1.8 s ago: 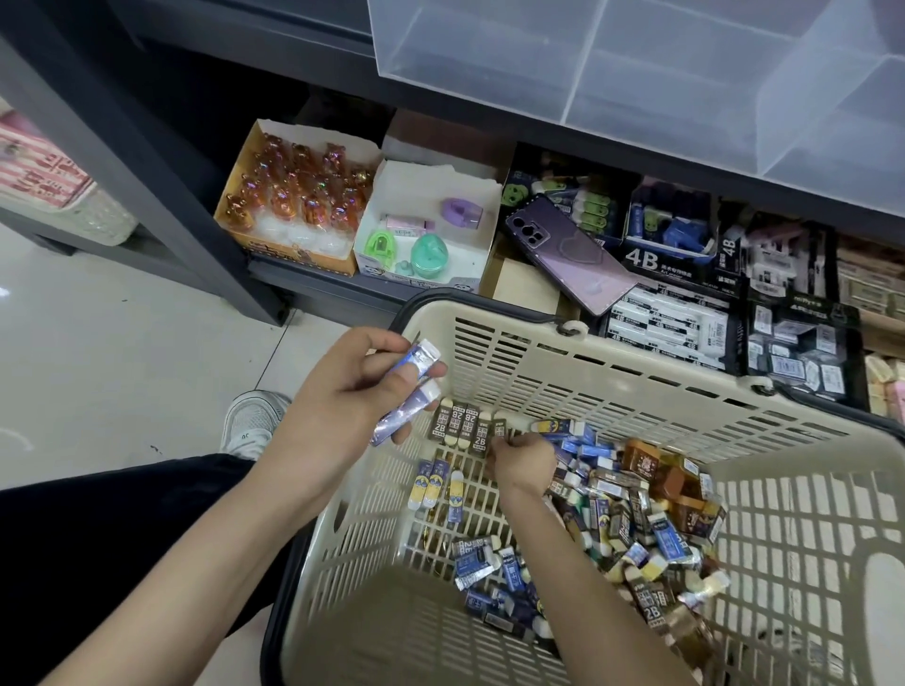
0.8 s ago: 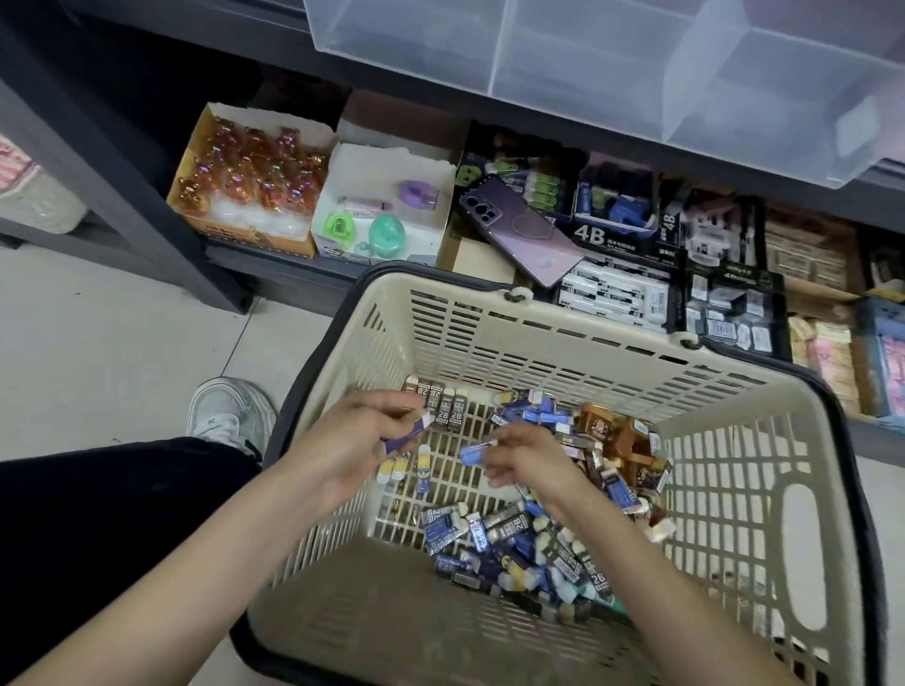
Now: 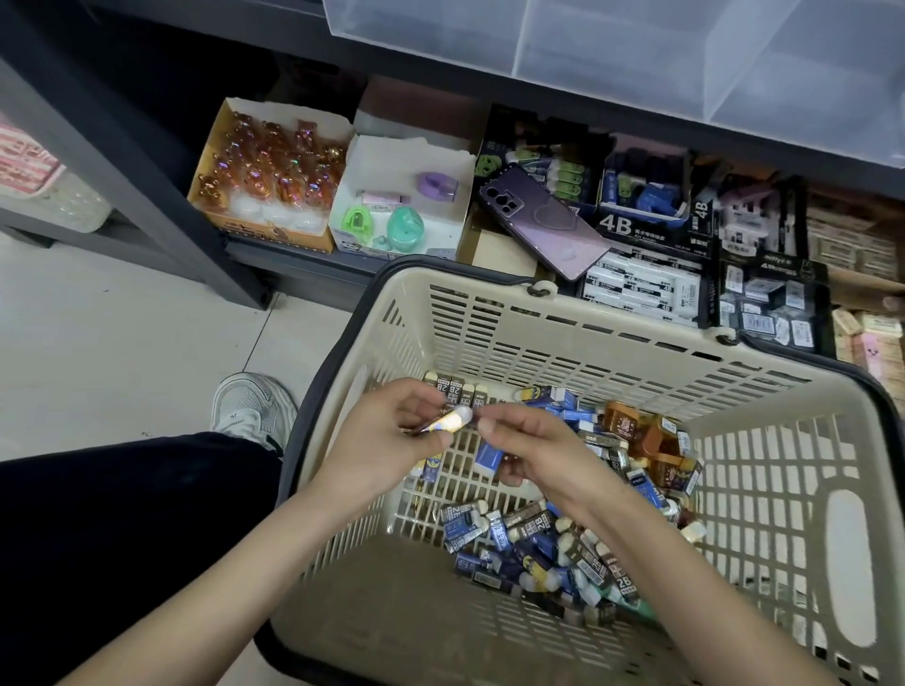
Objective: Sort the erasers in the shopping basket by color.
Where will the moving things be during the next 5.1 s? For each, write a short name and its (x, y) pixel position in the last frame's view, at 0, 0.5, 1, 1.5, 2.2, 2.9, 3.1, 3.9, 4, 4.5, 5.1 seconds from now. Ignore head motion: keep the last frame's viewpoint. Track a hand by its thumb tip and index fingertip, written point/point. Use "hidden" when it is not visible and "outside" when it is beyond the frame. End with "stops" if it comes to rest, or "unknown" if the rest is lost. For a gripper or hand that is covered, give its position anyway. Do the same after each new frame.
blue eraser: (488, 458) (475, 477) (437, 503) (394, 518) stops
purple and yellow eraser: (450, 420) (458, 463) (449, 458) stops
blue eraser: hidden hidden hidden hidden (464, 527) (510, 442) (516, 448) (408, 516) stops
brown 2B eraser: hidden hidden hidden hidden hidden (481, 425) (481, 424) (402, 358) (407, 369) (437, 409) (471, 401)
brown 2B eraser: hidden hidden hidden hidden hidden (496, 475) (483, 476) (374, 380) (379, 387) (410, 421) (369, 358)
left hand: (454, 436)/(452, 400) (362, 361)/(360, 312) (356, 390)/(346, 309) (359, 390)/(348, 308) (358, 382)/(350, 317) (508, 446)/(504, 412) (499, 448)/(489, 419) (396, 357)/(409, 341) (402, 361)/(412, 344) (437, 401)/(444, 386) (376, 319)/(383, 308)
right hand: (471, 426)/(460, 424) (458, 449)/(463, 457) (436, 485)/(444, 478) (444, 492)/(438, 476) (463, 535)/(450, 495) (497, 458)/(498, 408) (507, 459)/(494, 431) (408, 528)/(418, 522) (402, 531)/(418, 523) (447, 424)/(442, 412) (477, 408)/(478, 398)

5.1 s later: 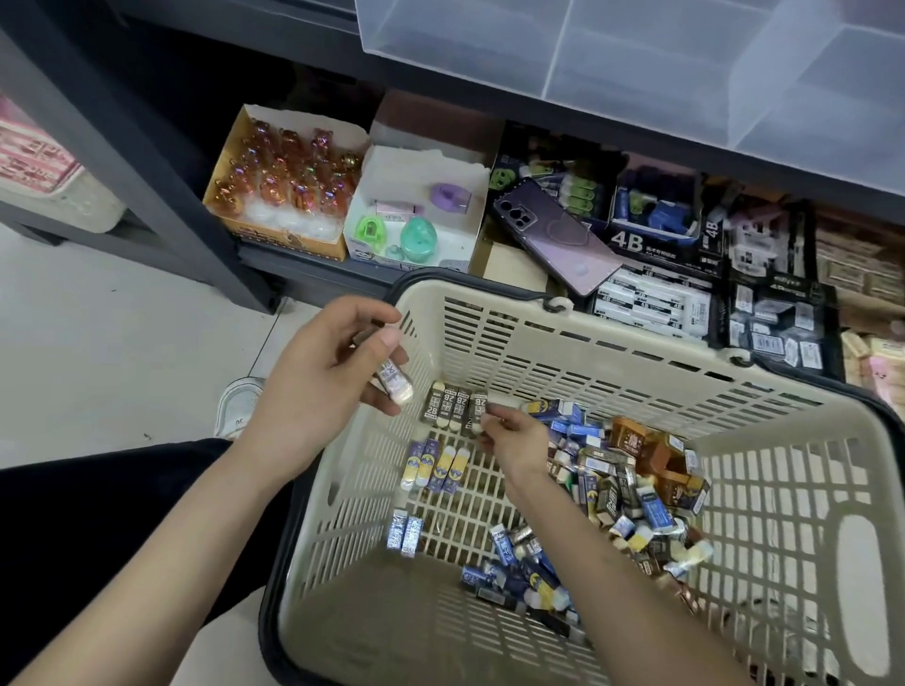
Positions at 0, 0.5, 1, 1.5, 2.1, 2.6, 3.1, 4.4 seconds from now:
brown 2B eraser: (386, 371) (412, 352) (442, 381) (448, 398) hidden hidden hidden hidden
left hand: (394, 331)/(402, 321) (405, 354)/(404, 321) (435, 369)/(455, 330) (398, 354)/(376, 304) (399, 359)/(377, 304) (401, 363)/(379, 299) (395, 372)/(377, 301) (378, 359)/(384, 310)
right hand: (485, 420)/(485, 410) (440, 399)/(442, 401) (450, 384)/(439, 391) (448, 394)/(445, 414) (491, 420)/(506, 419) (496, 422)/(495, 410) (500, 600)/(471, 538) (542, 565)/(528, 514)

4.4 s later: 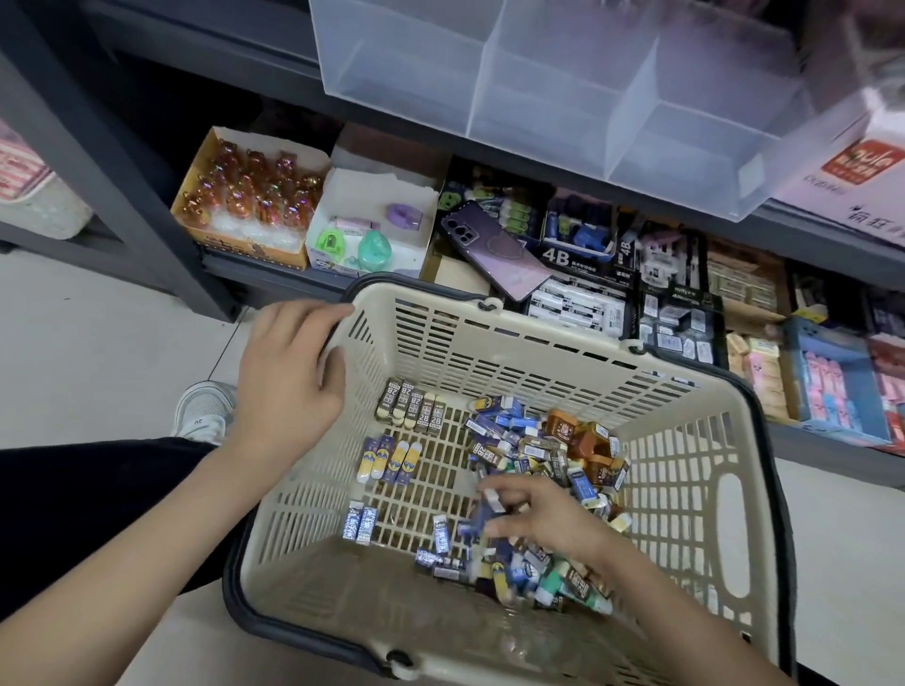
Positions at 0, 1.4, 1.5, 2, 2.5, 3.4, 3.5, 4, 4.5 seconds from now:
purple and yellow eraser: hidden (320, 305) (323, 307) (363, 332) (423, 412) hidden hidden hidden hidden
blue eraser: hidden (293, 291) (295, 294) (337, 319) (326, 316) (375, 362) (391, 380) (357, 509) hidden
left hand: (335, 346)/(341, 306) (302, 298)/(295, 268) (307, 304)/(299, 275) (345, 328)/(344, 298) (334, 323)/(333, 296) (378, 370)/(378, 351) (378, 374)/(374, 349) (347, 367)/(332, 319) (344, 368)/(331, 318)
right hand: (483, 532)/(471, 490) (421, 402)/(421, 407) (417, 400)/(414, 405) (419, 386)/(417, 400) (428, 414)/(423, 410) (386, 367)/(379, 361) (398, 386)/(392, 385) (354, 513)/(354, 494) (441, 558)/(421, 518)

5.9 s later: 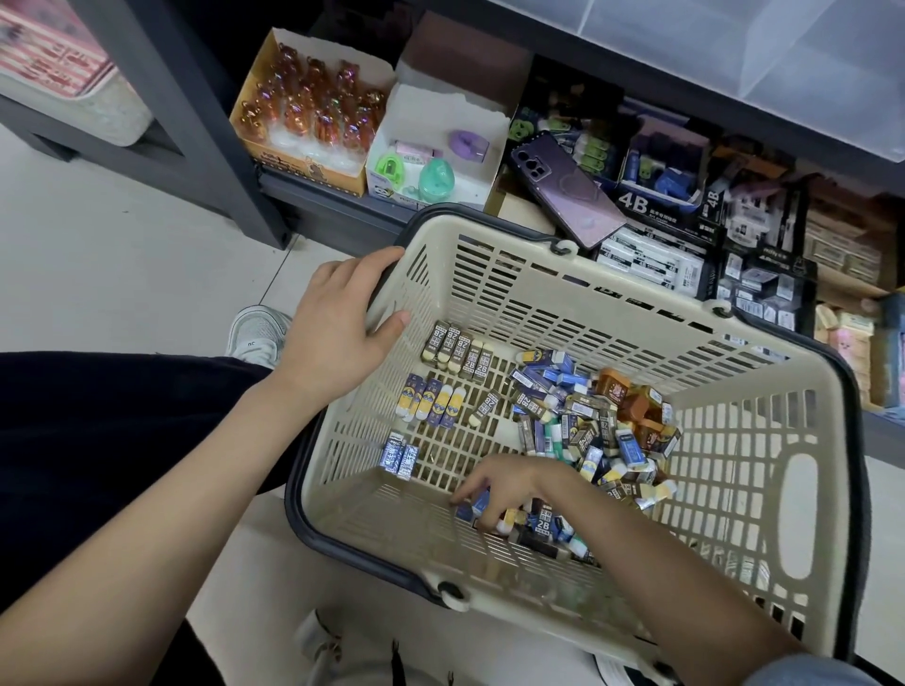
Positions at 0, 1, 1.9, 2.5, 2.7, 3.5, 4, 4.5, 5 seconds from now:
blue eraser: hidden hidden (509, 417) (399, 460) stops
brown 2B eraser: hidden (527, 414) (443, 328) (398, 303) (405, 306) (403, 295) (422, 312) (489, 361) (485, 355)
blue eraser: hidden (543, 391) (400, 293) (350, 265) (360, 268) (355, 259) (378, 278) (371, 259) (400, 285)
purple and yellow eraser: hidden (499, 421) (367, 286) (321, 262) (330, 268) (325, 260) (351, 278) (344, 267) (368, 284)
purple and yellow eraser: hidden (533, 455) (378, 369) (342, 357) (350, 359) (347, 352) (370, 369) (362, 372) (368, 383)
brown 2B eraser: (484, 410) (484, 410) (484, 410) (484, 410) (485, 403) (486, 355) hidden hidden hidden
left hand: (403, 313)/(393, 253) (523, 363)/(556, 391) (428, 306)/(429, 302) (372, 272)/(377, 266) (379, 276)/(384, 270) (377, 269)/(382, 258) (400, 286)/(406, 281) (379, 261)/(375, 271) (405, 290)/(406, 293)
right hand: (479, 522)/(446, 495) (535, 408)/(534, 359) (508, 411)/(515, 394) (413, 453)/(406, 437) (444, 416)/(447, 411) (471, 368)/(481, 337) (442, 333)/(437, 301) (490, 369)/(490, 371) (491, 333)/(483, 354)

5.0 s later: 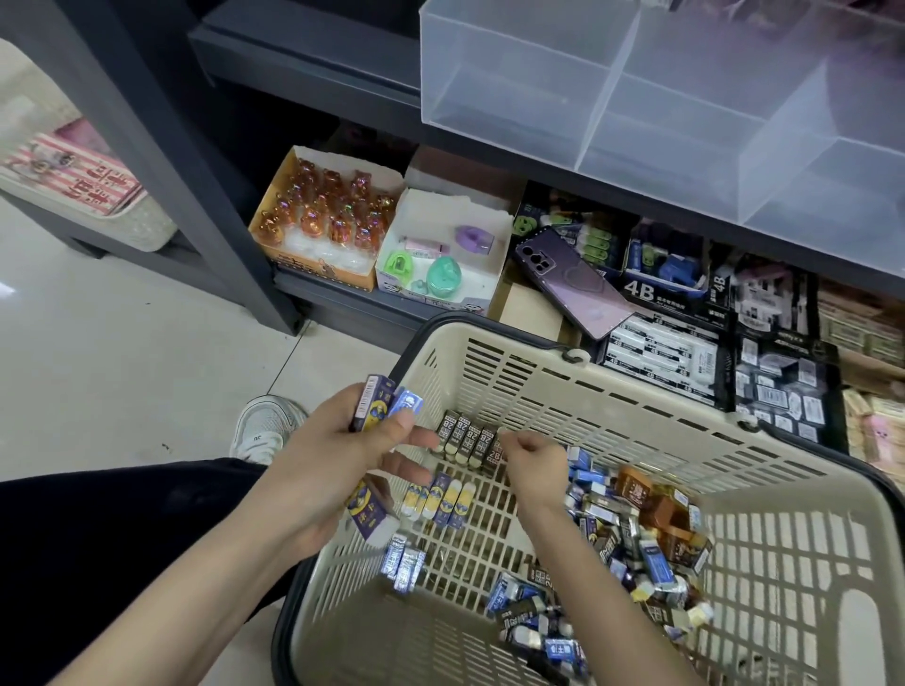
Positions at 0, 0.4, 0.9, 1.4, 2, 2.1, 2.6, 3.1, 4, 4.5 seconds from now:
blue eraser: (406, 405) (475, 449) (429, 566) stops
purple and yellow eraser: (373, 402) (408, 438) (334, 407) (420, 456) (485, 509) (481, 512) (449, 494) hidden hidden hidden
purple and yellow eraser: (371, 512) (380, 560) (306, 509) (330, 554) (370, 548) (376, 549) (403, 482) (431, 486) (462, 500) (463, 503)
left hand: (410, 407)/(412, 410) (442, 449)/(439, 449) (348, 389)/(366, 391) (431, 453)/(430, 447) (415, 446)/(422, 498) (419, 452)/(421, 501) (410, 485)/(429, 436) (459, 482)/(459, 456) (396, 433)/(389, 371) (408, 440)/(405, 385)
right hand: (501, 425)/(494, 448) (486, 444)/(475, 442) (439, 561)/(441, 557) (454, 481)/(437, 499) (486, 527)/(481, 518) (473, 535)/(474, 524) (425, 500)/(437, 507) (439, 510)/(423, 507) (454, 507)/(461, 513) (511, 497)/(529, 453)

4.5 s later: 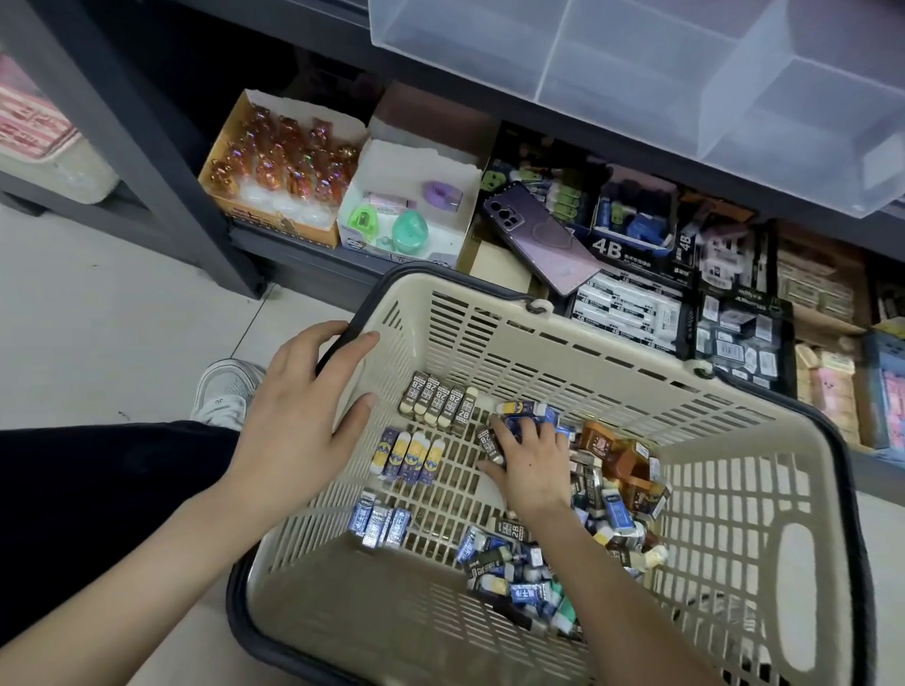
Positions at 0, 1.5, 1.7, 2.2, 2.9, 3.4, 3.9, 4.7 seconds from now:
purple and yellow eraser: hidden (504, 480) (492, 491) (451, 489) (431, 459) stops
purple and yellow eraser: hidden hidden hidden hidden (322, 327) (354, 341) (462, 404) (445, 462)
purple and yellow eraser: hidden hidden (474, 450) (354, 334) (338, 340) (371, 354) (379, 368) (351, 337)
blue eraser: hidden (464, 467) (437, 460) (301, 351) (303, 375) (335, 383) (351, 391) (309, 357)
left hand: (368, 390)/(366, 336) (511, 480)/(502, 417) (481, 480)/(483, 418) (367, 354)/(367, 313) (337, 356)/(325, 301) (366, 365)/(368, 307) (389, 380)/(397, 338) (353, 343)/(352, 337)
right hand: (480, 454)/(499, 412) (478, 450)/(462, 417) (489, 449)/(486, 392) (459, 495)/(457, 497) (426, 462)/(435, 459) (442, 430)/(437, 453) (478, 426)/(480, 425) (447, 455)/(446, 484)

